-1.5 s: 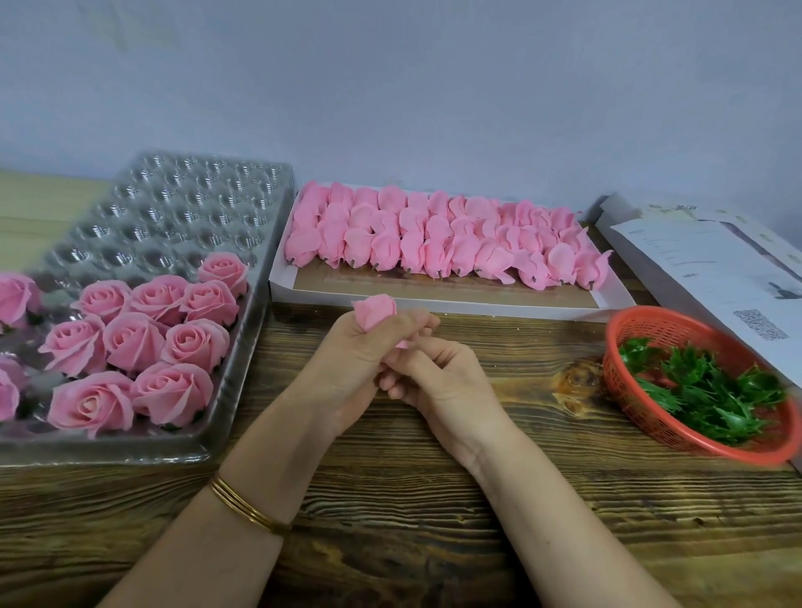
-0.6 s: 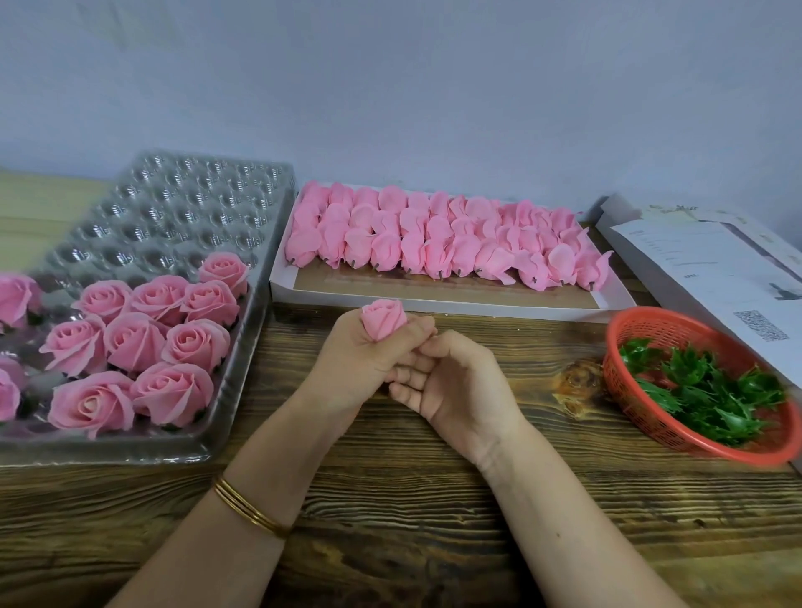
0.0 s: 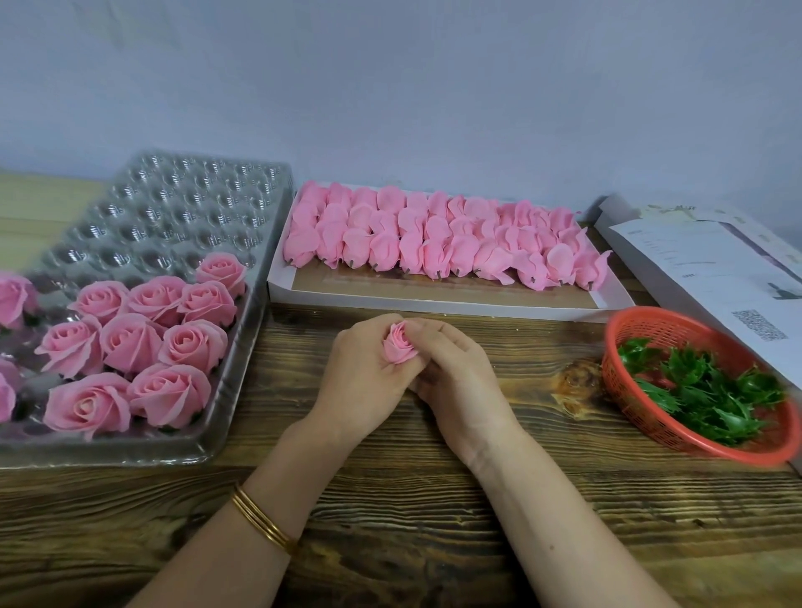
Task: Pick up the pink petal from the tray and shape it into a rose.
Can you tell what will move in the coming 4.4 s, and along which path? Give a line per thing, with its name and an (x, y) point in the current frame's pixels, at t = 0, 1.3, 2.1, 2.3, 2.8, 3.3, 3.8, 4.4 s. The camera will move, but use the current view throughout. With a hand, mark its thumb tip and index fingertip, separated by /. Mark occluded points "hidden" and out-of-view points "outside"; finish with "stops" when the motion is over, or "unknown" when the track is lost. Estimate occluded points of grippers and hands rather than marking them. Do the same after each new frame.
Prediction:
pink rose bud: (399, 342) (401, 345) (369, 319) (375, 322) (373, 320) (375, 313) stops
left hand: (427, 342)/(427, 352) (420, 339)/(418, 348) (413, 309)/(414, 327) (418, 309)/(418, 331) (424, 311)/(417, 327) (421, 308)/(427, 327) (430, 313)/(441, 330) (438, 312)/(443, 329)
right hand: (403, 328)/(393, 325) (404, 331)/(383, 329) (378, 375)/(392, 339) (371, 369)/(395, 340) (374, 368)/(389, 350) (372, 363)/(377, 348) (381, 355)/(378, 363) (380, 361)/(384, 357)

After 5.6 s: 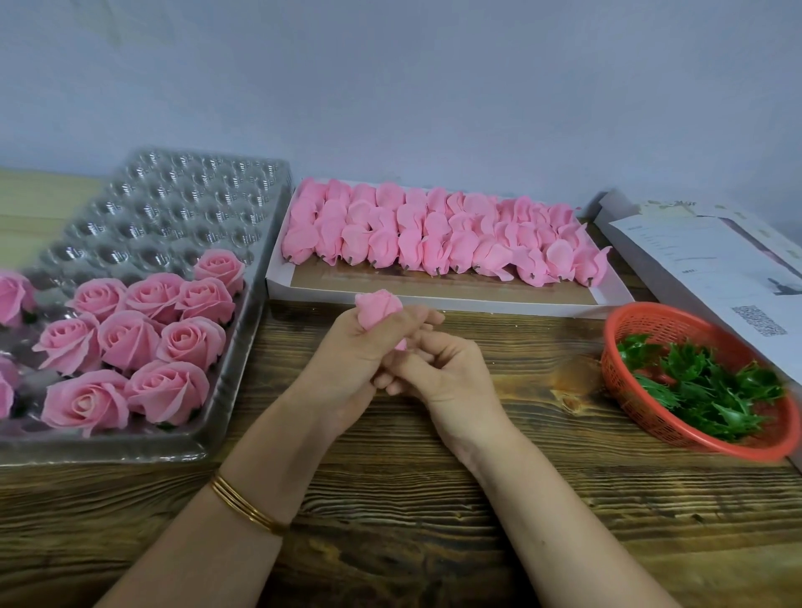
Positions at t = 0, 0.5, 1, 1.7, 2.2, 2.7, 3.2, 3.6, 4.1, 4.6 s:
pink rose bud: (380, 311) (375, 313) (379, 311) (401, 338) (401, 344) (401, 344) (399, 346) (370, 317) (372, 318) (377, 312)
left hand: (422, 310)/(438, 324) (422, 309)/(431, 323) (423, 309)/(442, 324) (432, 337)/(428, 354) (430, 340)/(432, 336) (428, 337)/(429, 334) (424, 338)/(428, 336) (411, 310)/(413, 326) (415, 302)/(412, 323) (422, 302)/(428, 331)
right hand: (380, 358)/(377, 359) (374, 367)/(387, 344) (380, 359)/(377, 362) (413, 324)/(397, 320) (407, 331)/(392, 327) (406, 329)/(392, 327) (401, 334)/(393, 325) (405, 360)/(393, 330) (369, 363)/(381, 348) (378, 354)/(371, 358)

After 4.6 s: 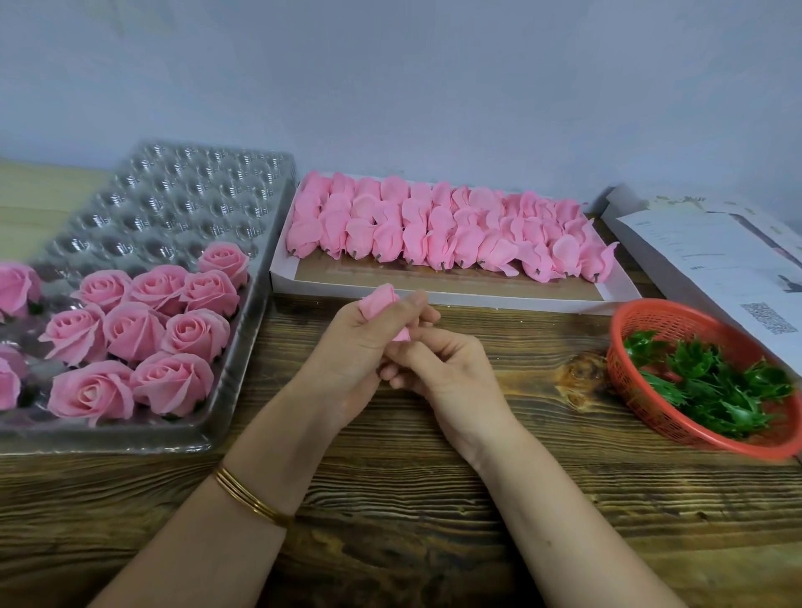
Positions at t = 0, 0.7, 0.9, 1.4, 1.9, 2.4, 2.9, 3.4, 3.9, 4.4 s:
pink rose bud: (381, 306) (378, 307) (380, 308) (376, 304) (381, 306) (385, 310) (400, 329) (402, 334) stops
left hand: (427, 296)/(432, 325) (421, 298)/(427, 315) (425, 299)/(431, 318) (422, 292)/(433, 315) (430, 305)/(435, 318) (424, 311)/(425, 322) (438, 328)/(432, 340) (437, 339)/(428, 354) stops
right hand: (382, 348)/(375, 351) (375, 360)/(392, 334) (372, 355)/(393, 337) (377, 347)/(377, 338) (376, 355)/(387, 348) (410, 347)/(385, 335) (415, 321)/(427, 318) (406, 326)/(428, 320) (402, 333)/(412, 322) (407, 332)/(409, 330)

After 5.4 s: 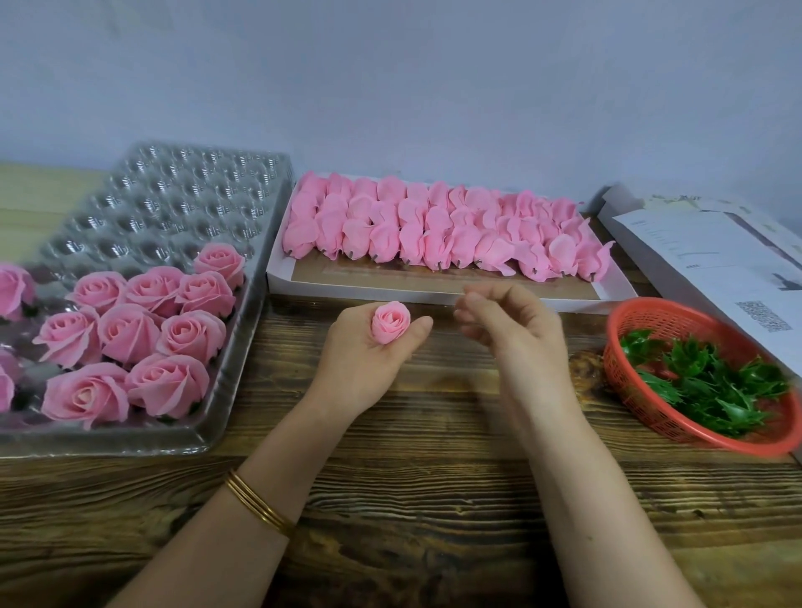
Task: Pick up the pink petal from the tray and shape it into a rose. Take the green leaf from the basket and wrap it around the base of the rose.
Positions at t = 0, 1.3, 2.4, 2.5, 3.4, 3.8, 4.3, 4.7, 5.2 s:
pink rose bud: (390, 322) (384, 317) (381, 316) (381, 316) (359, 301) (345, 300) (342, 299) (353, 302) (357, 301)
green leaf calyx: hidden hidden (670, 323) (671, 309) (465, 306) (427, 325) (390, 337) stops
left hand: (426, 316)/(403, 349) (419, 312)/(404, 337) (416, 313)/(400, 339) (416, 311)/(403, 336) (403, 290)/(407, 316) (378, 269)/(382, 304) (364, 263)/(371, 300) (377, 269)/(385, 308) (385, 271)/(392, 309)
right hand: (463, 298)/(463, 294) (617, 346)/(625, 346) (644, 318)/(660, 304) (647, 305)/(662, 290) (463, 301)/(456, 295) (429, 319)/(420, 314) (391, 363)/(389, 326) (376, 364)/(386, 326) (383, 353)/(383, 327)

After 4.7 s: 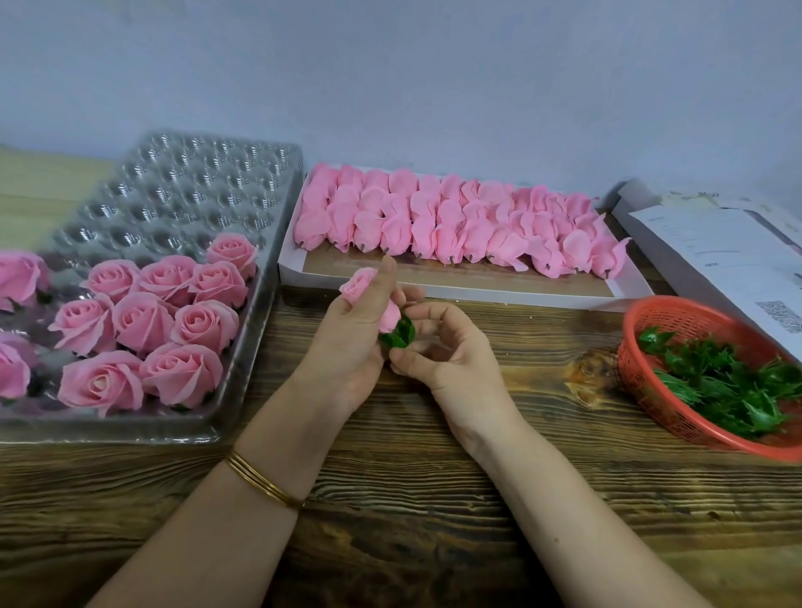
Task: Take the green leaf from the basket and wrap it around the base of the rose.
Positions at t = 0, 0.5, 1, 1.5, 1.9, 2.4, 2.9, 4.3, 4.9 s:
pink rose bud: (367, 295) (371, 294) (377, 295) (373, 295) (377, 295) (377, 295) (381, 297) (403, 303) (423, 300)
left hand: (392, 262)/(399, 301) (400, 264)/(406, 302) (407, 266)/(416, 304) (401, 267)/(410, 304) (407, 267)/(419, 304) (411, 268)/(425, 301) (414, 271)/(440, 291) (441, 300)/(457, 285) (454, 324)/(453, 310)
right hand: (388, 358)/(399, 319) (396, 347)/(396, 321) (398, 348)/(403, 316) (397, 346)/(398, 317) (403, 341)/(401, 315) (399, 342)/(394, 322) (408, 338)/(397, 319) (396, 353)/(397, 326) (406, 335)/(417, 315)

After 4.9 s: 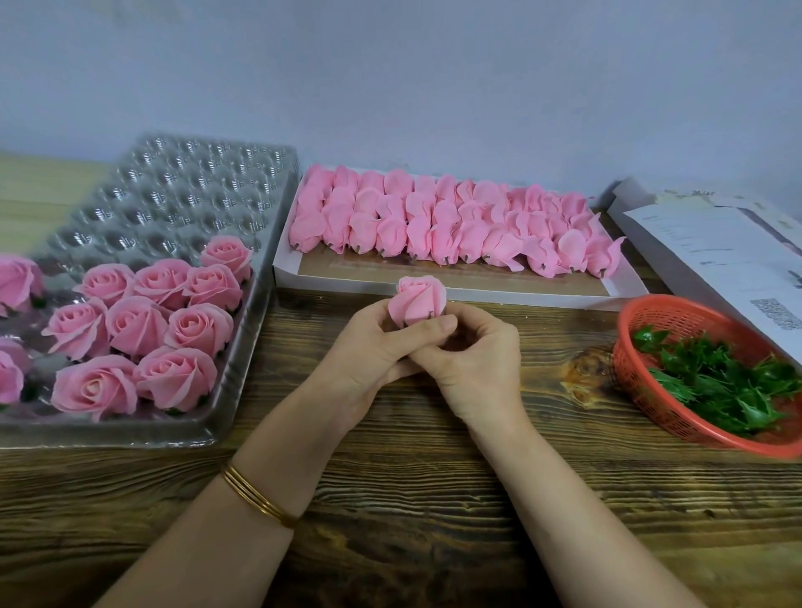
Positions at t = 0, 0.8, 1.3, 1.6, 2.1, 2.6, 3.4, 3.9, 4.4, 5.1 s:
pink rose bud: (417, 301) (398, 311) (400, 312) (398, 310) (419, 330) (421, 336) (424, 338) (417, 332) (418, 335) (419, 325)
left hand: (448, 325)/(448, 311) (449, 338)/(456, 319) (447, 327)/(453, 311) (438, 320)/(442, 305) (471, 347)/(457, 347) (467, 376)/(445, 363) (449, 375)/(451, 355) (447, 372)/(434, 361) (448, 353)/(458, 341) (443, 352)/(454, 335)
right hand: (401, 337)/(411, 316) (393, 364)/(396, 320) (405, 380)/(403, 363) (430, 350)/(401, 326) (440, 310)/(440, 300) (426, 316)/(424, 308) (398, 331)/(393, 316) (424, 300)/(407, 290) (403, 321)/(410, 314) (394, 348)/(403, 305)

